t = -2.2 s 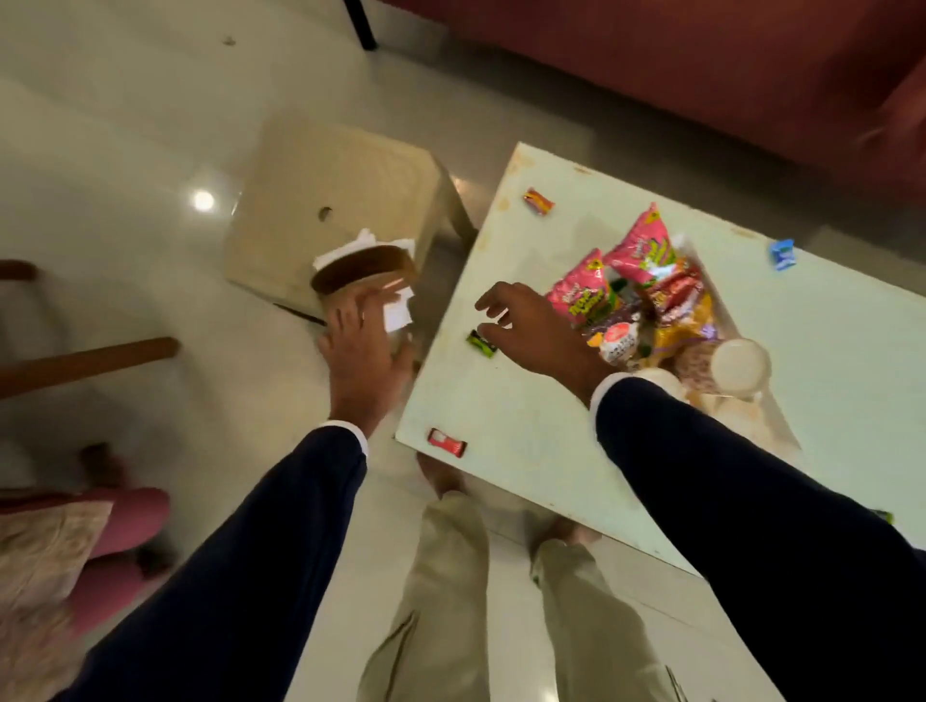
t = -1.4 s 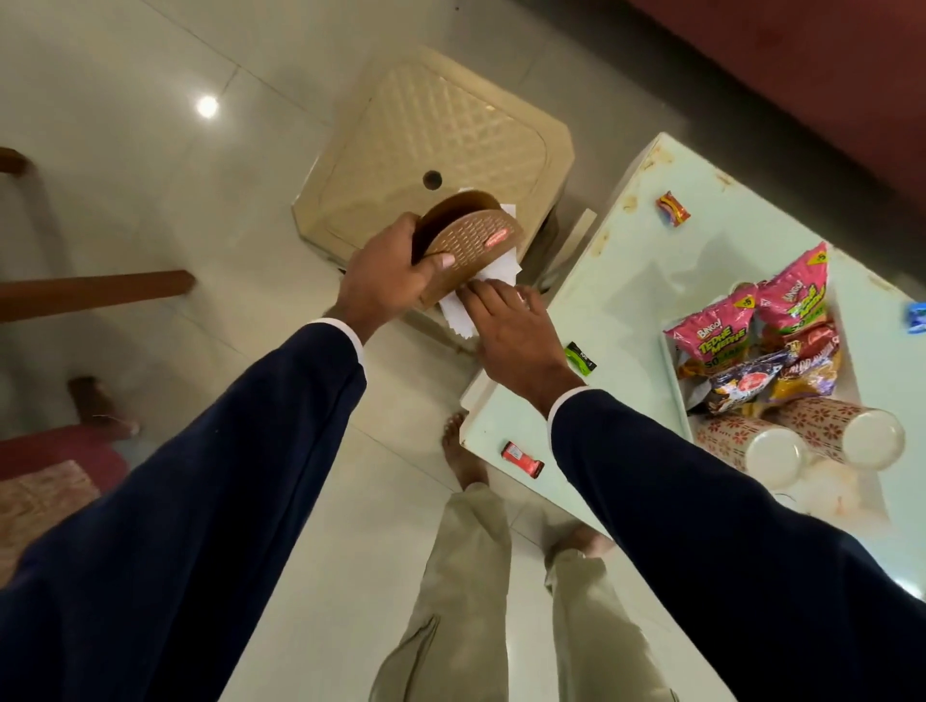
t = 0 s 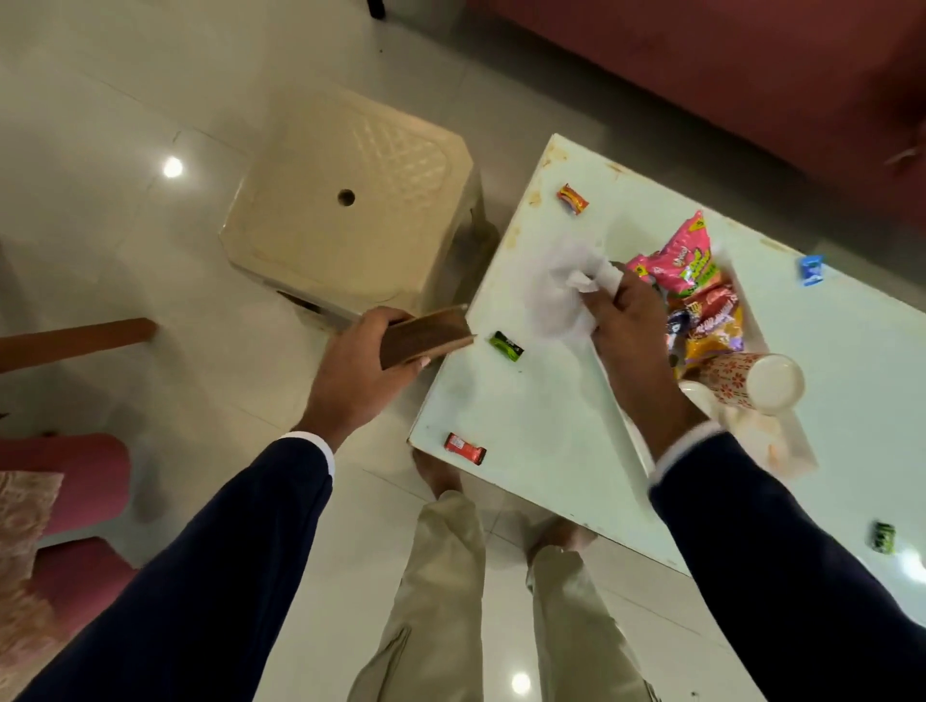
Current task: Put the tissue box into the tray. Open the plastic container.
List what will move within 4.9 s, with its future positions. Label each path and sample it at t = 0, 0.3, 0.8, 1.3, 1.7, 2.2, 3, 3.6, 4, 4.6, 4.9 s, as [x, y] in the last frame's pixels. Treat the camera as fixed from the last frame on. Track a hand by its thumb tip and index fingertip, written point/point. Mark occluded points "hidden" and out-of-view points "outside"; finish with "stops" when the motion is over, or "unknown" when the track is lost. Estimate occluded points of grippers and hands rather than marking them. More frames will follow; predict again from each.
brown wooden tissue holder: [425, 336] [536, 377] [734, 450] [756, 467] [731, 465] [716, 488] [802, 445] stops
white paper tissues: [572, 287] [622, 372] [776, 432] [819, 459] [789, 469] [724, 477] [824, 449] stops
white tray of snacks: [705, 369] [705, 369] [705, 369] [705, 369] [705, 369] [705, 369] [705, 369] [704, 383] [699, 385] [736, 401] [752, 400]
left hand: [426, 361]/[409, 321] [589, 402]/[601, 345] [755, 465]/[774, 415] [796, 487]/[796, 433] [767, 486]/[758, 451] [748, 520]/[755, 466] [752, 416]/[754, 404] [681, 282]/[653, 244] [671, 286]/[662, 255] [669, 326]/[642, 299] [665, 344]/[639, 321]
right hand: [574, 283]/[566, 272] [694, 410]/[643, 394] [847, 475]/[813, 427] [881, 490]/[886, 456] [834, 533]/[856, 459] [785, 504]/[765, 469] [816, 515]/[845, 485] [738, 499]/[749, 502] [745, 484]/[747, 496] [848, 463]/[841, 472] [871, 440]/[868, 446]

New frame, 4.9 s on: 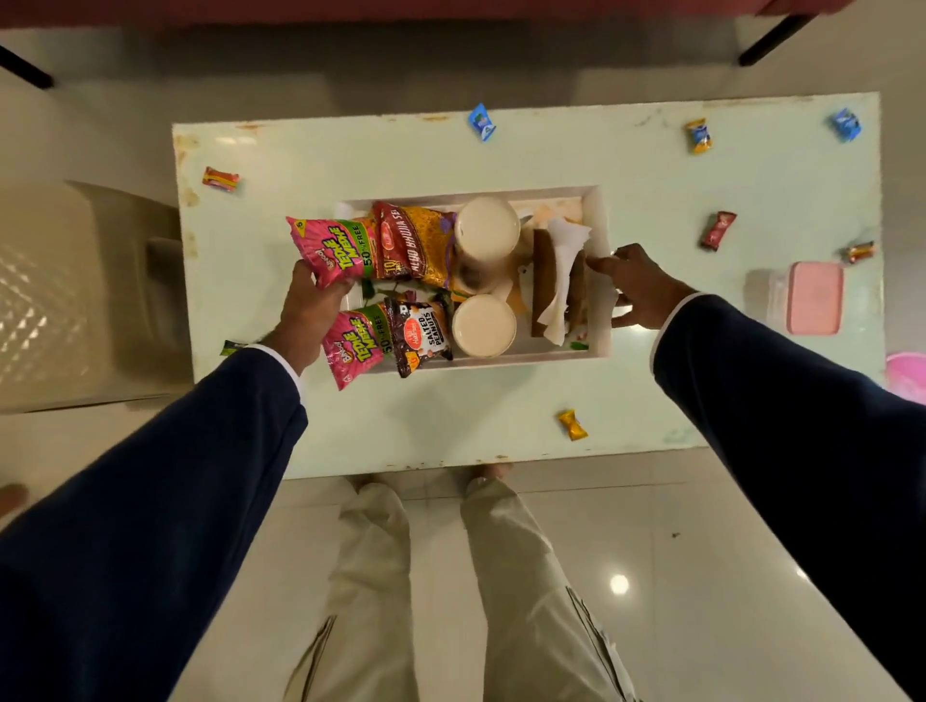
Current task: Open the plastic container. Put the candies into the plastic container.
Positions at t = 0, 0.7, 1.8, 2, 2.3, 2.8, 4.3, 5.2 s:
clear plastic container: [803, 298] [803, 298] [803, 298] [807, 301] [810, 295] [809, 349] [843, 315] [762, 272]
pink container lid: [815, 298] [815, 298] [815, 298] [816, 298] [813, 291] [819, 345] [810, 330] [810, 330]
left hand: [354, 273]/[331, 262] [322, 294]/[306, 268] [709, 376]/[743, 364] [755, 363]/[777, 359] [775, 353]/[787, 345] [836, 296]/[827, 289] [839, 259]/[842, 281] [789, 298]/[753, 261]
right hand: [582, 258]/[602, 261] [582, 280]/[600, 264] [839, 339]/[878, 309] [790, 334]/[856, 291] [807, 327]/[849, 288] [877, 404]/[835, 336] [924, 324]/[906, 289] [838, 322]/[843, 277]

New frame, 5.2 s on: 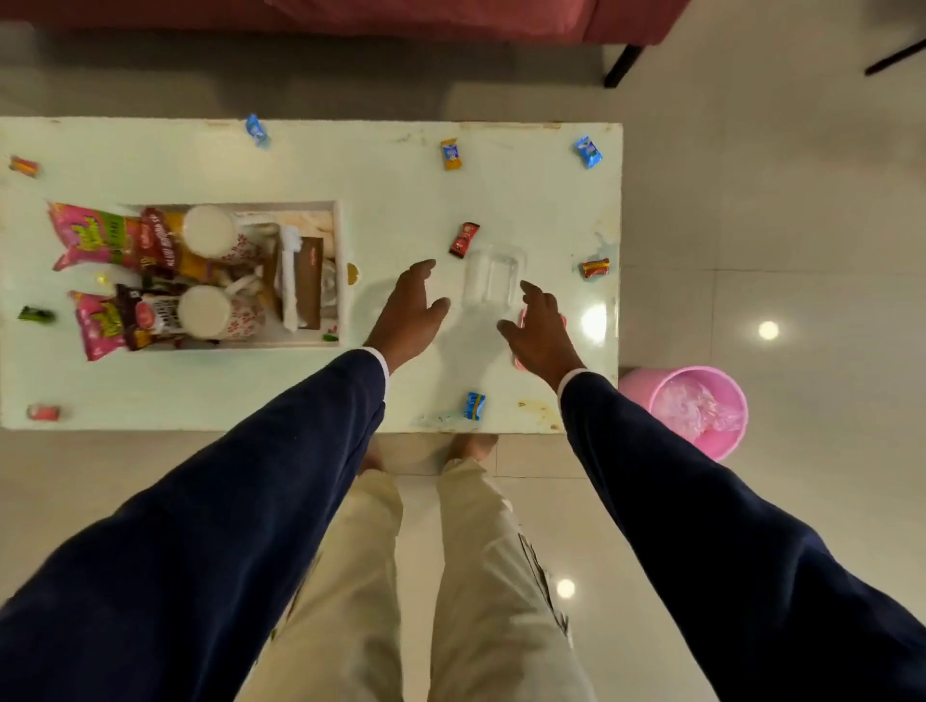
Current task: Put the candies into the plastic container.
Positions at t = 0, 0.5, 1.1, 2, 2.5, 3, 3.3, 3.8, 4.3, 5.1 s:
green and black candy: [36, 314] [36, 314] [36, 314] [36, 314] [36, 314] outside outside outside [22, 586] [403, 372]
red and white candy: [43, 412] [43, 412] [43, 412] [43, 412] [35, 415] [50, 419] outside outside outside [457, 442]
left hand: [444, 300]/[431, 266] [49, 427]/[31, 347] outside outside outside [6, 320]/[37, 313] outside outside outside [385, 404]/[389, 388]
right hand: [502, 324]/[525, 286] [167, 380]/[122, 278] outside outside [19, 419]/[45, 395] [21, 409]/[36, 407] outside outside outside [436, 453]/[450, 454]

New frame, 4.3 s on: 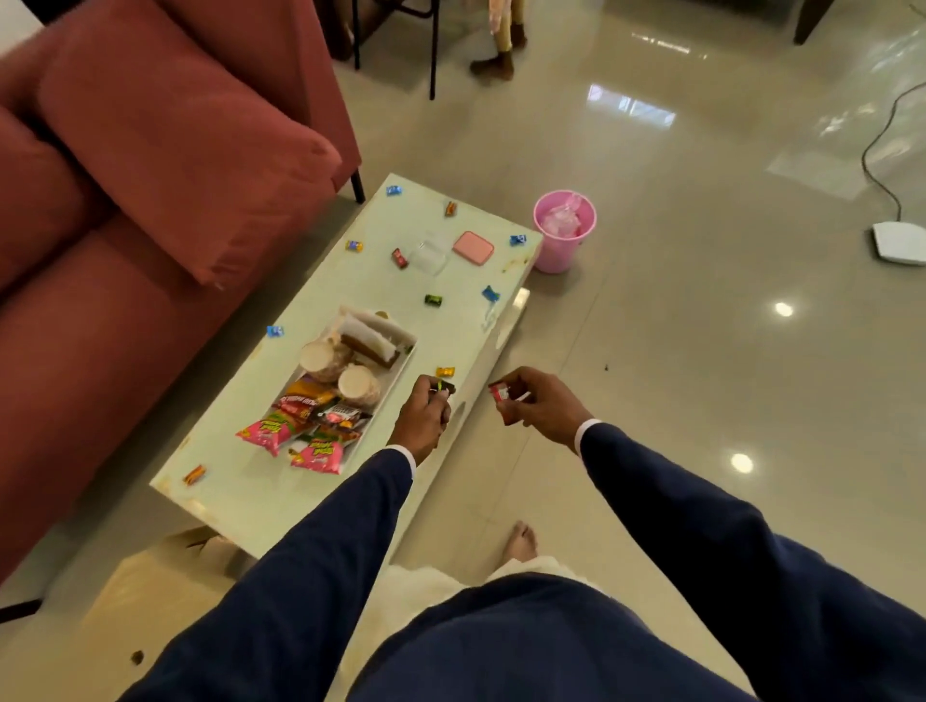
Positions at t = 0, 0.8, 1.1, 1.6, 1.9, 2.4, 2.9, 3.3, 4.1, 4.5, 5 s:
green and black candy: [441, 386] [445, 256] [437, 250] stops
red and white candy: [501, 394] [488, 244] [458, 239] [441, 243] stops
orange candy: [194, 475] [194, 475] [194, 475] [194, 475] [194, 475] [194, 475] [194, 475] [194, 475] [215, 464] [226, 459] [209, 437]
blue candy: [273, 331] [273, 331] [273, 331] [273, 331] [273, 331] [273, 331] [273, 331] [273, 331] [273, 331] [272, 335] [256, 360]
left hand: [442, 395]/[447, 399] [452, 251]/[447, 249] [443, 241]/[437, 240] [435, 250]/[424, 246] [438, 264]/[435, 261] [362, 365]/[350, 358] [249, 489]/[241, 481] [209, 496]/[202, 487] [209, 487]/[201, 484] [223, 459]/[219, 455] [204, 436]/[201, 433]
right hand: [500, 406]/[499, 393] [482, 231]/[488, 234] [454, 227]/[458, 229] [443, 234]/[441, 231] [455, 234]/[450, 235] [384, 331]/[364, 327] [288, 411]/[273, 412] [255, 405]/[247, 400] [261, 375]/[249, 371] [270, 339]/[260, 334] [252, 369]/[251, 365]

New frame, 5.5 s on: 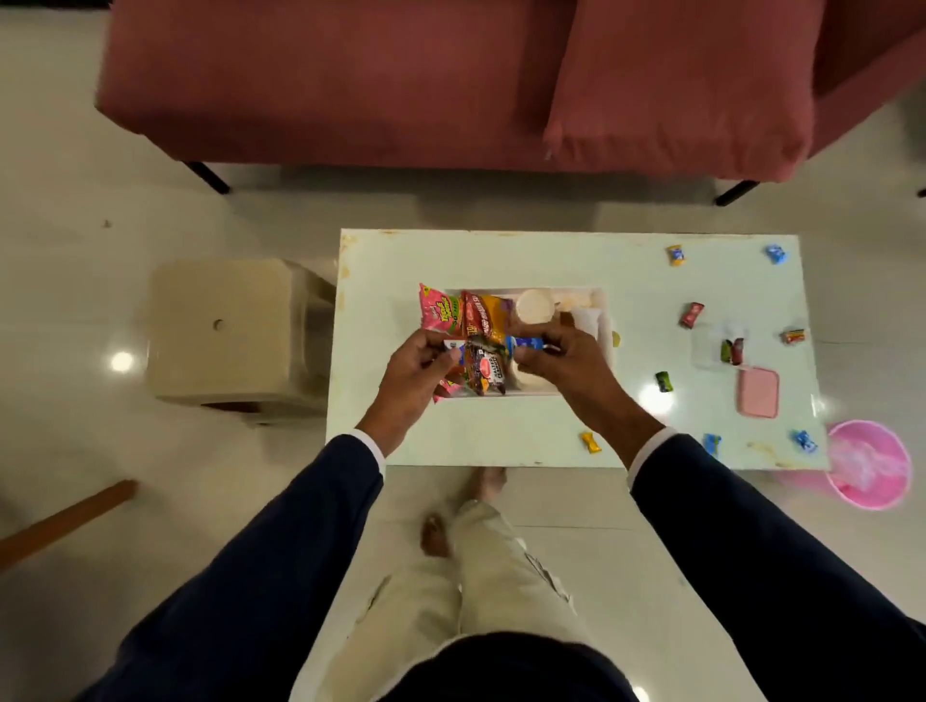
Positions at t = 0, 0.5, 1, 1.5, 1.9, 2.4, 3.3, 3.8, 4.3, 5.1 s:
orange candy: [454, 349] [542, 429] [731, 414] [744, 353] [719, 335] [719, 335] [719, 335] [719, 335] [719, 335] hidden
blue candy: [525, 344] [596, 481] [784, 441] [761, 367] [731, 336] [731, 336] [731, 336] hidden hidden hidden
yellow candy: [590, 441] [590, 441] [590, 441] [590, 440] [590, 439] [590, 438] [687, 394] hidden hidden hidden
blue candy: [712, 443] [712, 443] [712, 443] [712, 443] [712, 443] [713, 439] [737, 401] [748, 342] hidden hidden
green and black candy: [664, 381] [664, 381] [664, 381] [664, 381] [664, 381] [664, 381] [664, 381] [668, 382] [671, 382] [744, 333]
blue candy: [805, 440] [805, 440] [805, 440] [805, 440] [805, 440] [805, 440] [805, 440] [805, 440] [805, 440] [765, 344]
left hand: [457, 354]/[454, 348] [547, 455]/[542, 438] [766, 422]/[752, 419] [775, 361]/[760, 356] [735, 341]/[724, 332] [615, 442]/[607, 426] [698, 392]/[699, 383] [719, 343]/[714, 323] [683, 392]/[677, 377] [756, 335]/[746, 326]
right hand: [516, 356]/[513, 338] [591, 480]/[595, 475] [799, 434]/[800, 426] [775, 375]/[774, 362] [769, 345]/[764, 332] [719, 444]/[724, 433] [740, 395]/[743, 400] [767, 343]/[761, 344] [795, 449]/[807, 430] [777, 347]/[776, 349]

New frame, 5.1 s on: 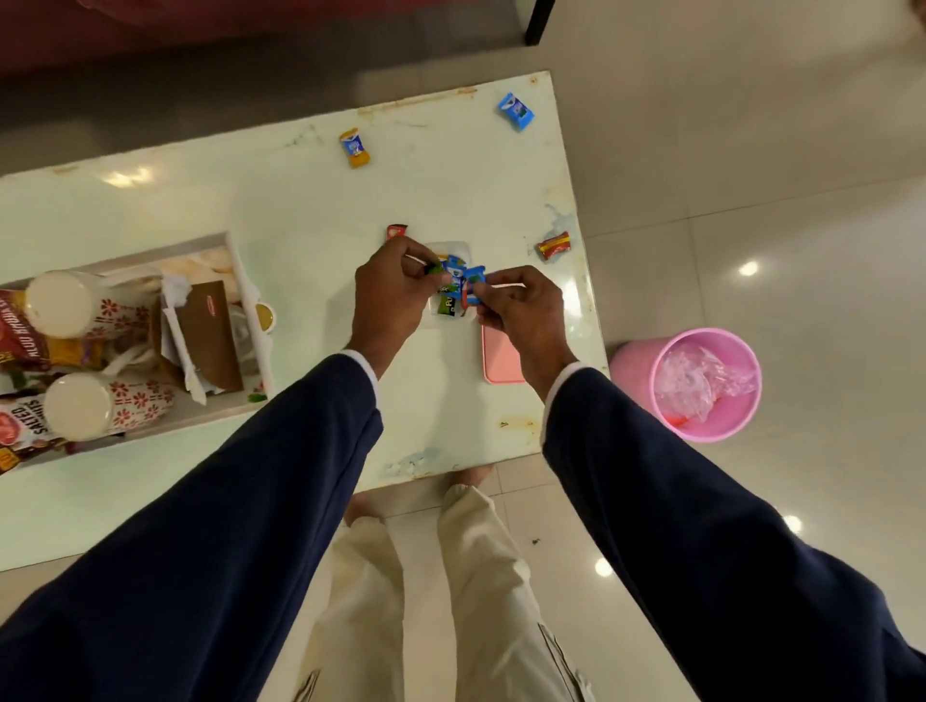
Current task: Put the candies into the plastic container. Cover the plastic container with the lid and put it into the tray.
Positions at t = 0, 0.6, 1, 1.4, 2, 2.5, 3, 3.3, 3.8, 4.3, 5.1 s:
pink container lid: [503, 352] [503, 352] [503, 352] [503, 352] [503, 352] [503, 352] [503, 352] [507, 342] [499, 328] [448, 284] [445, 281]
dark red candy: [396, 232] [392, 243] [386, 247] [429, 285] [448, 300] [448, 300] hidden hidden hidden hidden hidden
orange candy: [553, 246] [553, 247] [545, 262] [460, 267] [441, 263] [441, 263] hidden hidden hidden hidden hidden
yellow and blue candy: [354, 148] [354, 148] [354, 148] [354, 148] [362, 158] [370, 224] [437, 283] [437, 283] [437, 283] hidden hidden
blue candy: [515, 111] [515, 111] [515, 111] [515, 111] [514, 109] [514, 239] [450, 260] [450, 260] [450, 260] hidden hidden
left hand: [448, 274]/[430, 261] [393, 254]/[379, 226] [392, 257]/[377, 259] [455, 280]/[430, 286] [370, 175]/[365, 135] [377, 223]/[373, 211] [420, 295]/[420, 265] [405, 342]/[413, 327] [442, 340]/[444, 309] [422, 284]/[415, 250] [410, 294]/[406, 230]
right hand: [478, 288]/[489, 288] [556, 268]/[555, 233] [535, 264]/[555, 255] [460, 272]/[467, 264] [517, 147]/[511, 100] [511, 244]/[509, 223] [464, 280]/[474, 254] [481, 367]/[533, 316] [493, 340]/[503, 302] [466, 289]/[479, 256] [482, 290]/[480, 230]

